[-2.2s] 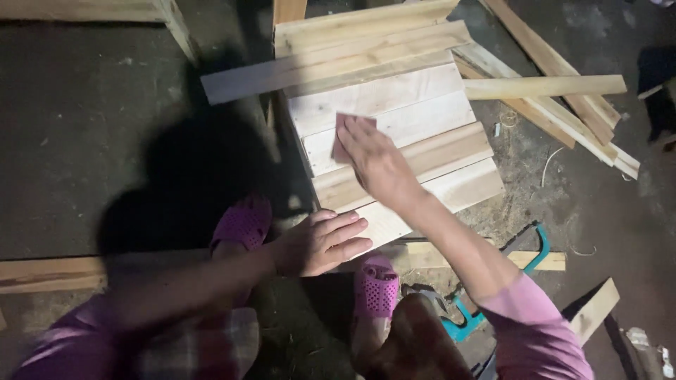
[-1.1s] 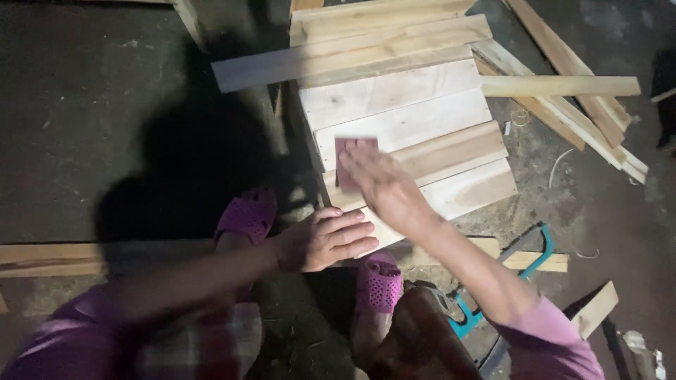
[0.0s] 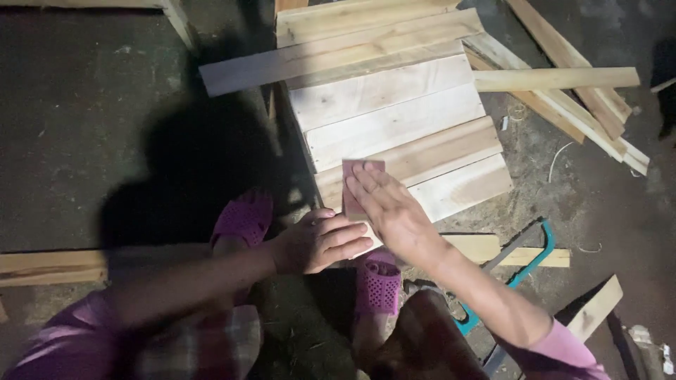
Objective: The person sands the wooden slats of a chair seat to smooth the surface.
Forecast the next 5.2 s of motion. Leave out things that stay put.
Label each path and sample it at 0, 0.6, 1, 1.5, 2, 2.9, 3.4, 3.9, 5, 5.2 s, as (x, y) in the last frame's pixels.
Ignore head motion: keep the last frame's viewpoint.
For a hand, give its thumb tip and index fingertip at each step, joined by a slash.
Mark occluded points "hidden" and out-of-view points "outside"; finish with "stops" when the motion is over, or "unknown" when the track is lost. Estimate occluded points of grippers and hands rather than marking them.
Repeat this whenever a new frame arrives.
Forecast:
reddish-brown sandpaper piece: (362, 187) (365, 178) (366, 151) (364, 138) (347, 118) (336, 152) (331, 131) (335, 136) (371, 103) (376, 169)
right hand: (365, 196)/(349, 172) (364, 191)/(352, 164) (360, 172)/(351, 143) (357, 162)/(351, 135) (342, 141)/(332, 116) (333, 167)/(321, 148) (329, 145)/(315, 125) (334, 153)/(321, 132) (365, 128)/(359, 100) (369, 187)/(361, 158)

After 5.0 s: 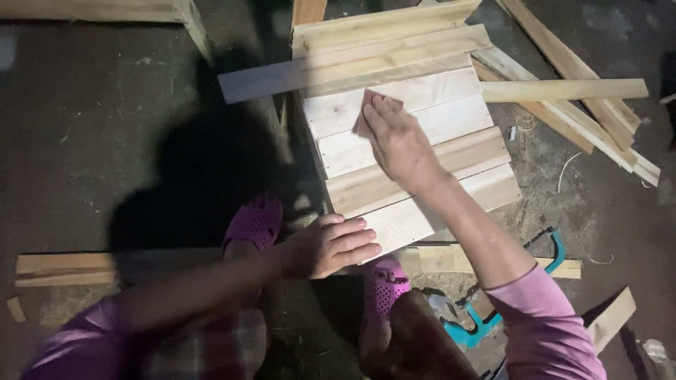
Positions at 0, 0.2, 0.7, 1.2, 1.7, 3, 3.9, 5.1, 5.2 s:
reddish-brown sandpaper piece: (377, 114) (381, 177) (385, 168) (380, 148) (394, 215) (374, 174) (369, 164) (353, 188) (366, 216)
left hand: (362, 257)/(381, 248) (362, 256)/(381, 246) (365, 254)/(381, 246) (363, 249)/(380, 243) (366, 250)/(381, 245) (364, 252)/(378, 247) (355, 263)/(370, 259) (340, 251)/(352, 250) (339, 249)/(352, 247)
right hand: (370, 138)/(366, 112) (374, 194)/(366, 166) (379, 190)/(372, 164) (372, 167)/(365, 141) (391, 235)/(380, 207) (376, 192)/(363, 167) (365, 178)/(352, 152) (354, 205)/(338, 181) (366, 229)/(350, 204)

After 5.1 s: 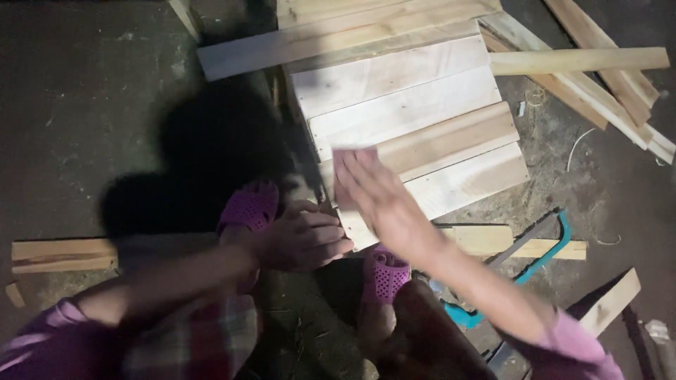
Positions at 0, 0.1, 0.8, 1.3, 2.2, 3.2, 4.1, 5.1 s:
reddish-brown sandpaper piece: (354, 176) (367, 207) (410, 209) (456, 96) (434, 80) (473, 137) (441, 109) (446, 161)
left hand: (339, 244)/(352, 243) (338, 242)/(352, 240) (382, 178)/(378, 135) (403, 179)/(401, 125) (409, 181)/(398, 122) (408, 193)/(416, 143) (406, 187)/(418, 141) (402, 185)/(411, 141)
right hand: (354, 195)/(337, 169) (367, 220)/(349, 194) (414, 228)/(399, 200) (435, 115)/(434, 84) (414, 96)/(420, 65) (455, 150)/(459, 117) (423, 118)/(427, 89) (432, 177)/(434, 144)

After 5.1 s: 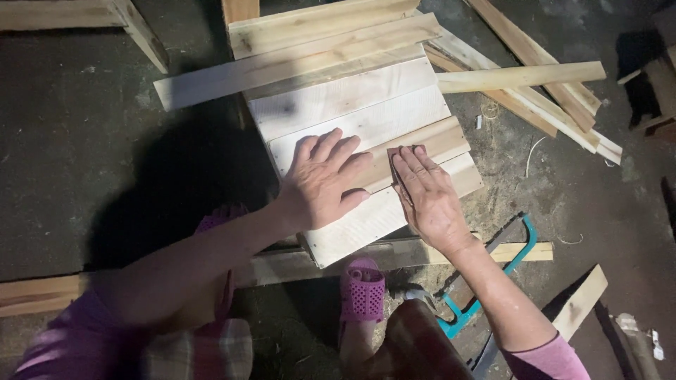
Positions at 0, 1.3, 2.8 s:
reddish-brown sandpaper piece: (406, 170) (378, 100) (431, 85)
left hand: (366, 197)/(370, 154) (366, 195)/(369, 155) (290, 203)/(273, 174)
right hand: (395, 186)/(393, 156) (367, 114)/(364, 85) (427, 95)/(425, 68)

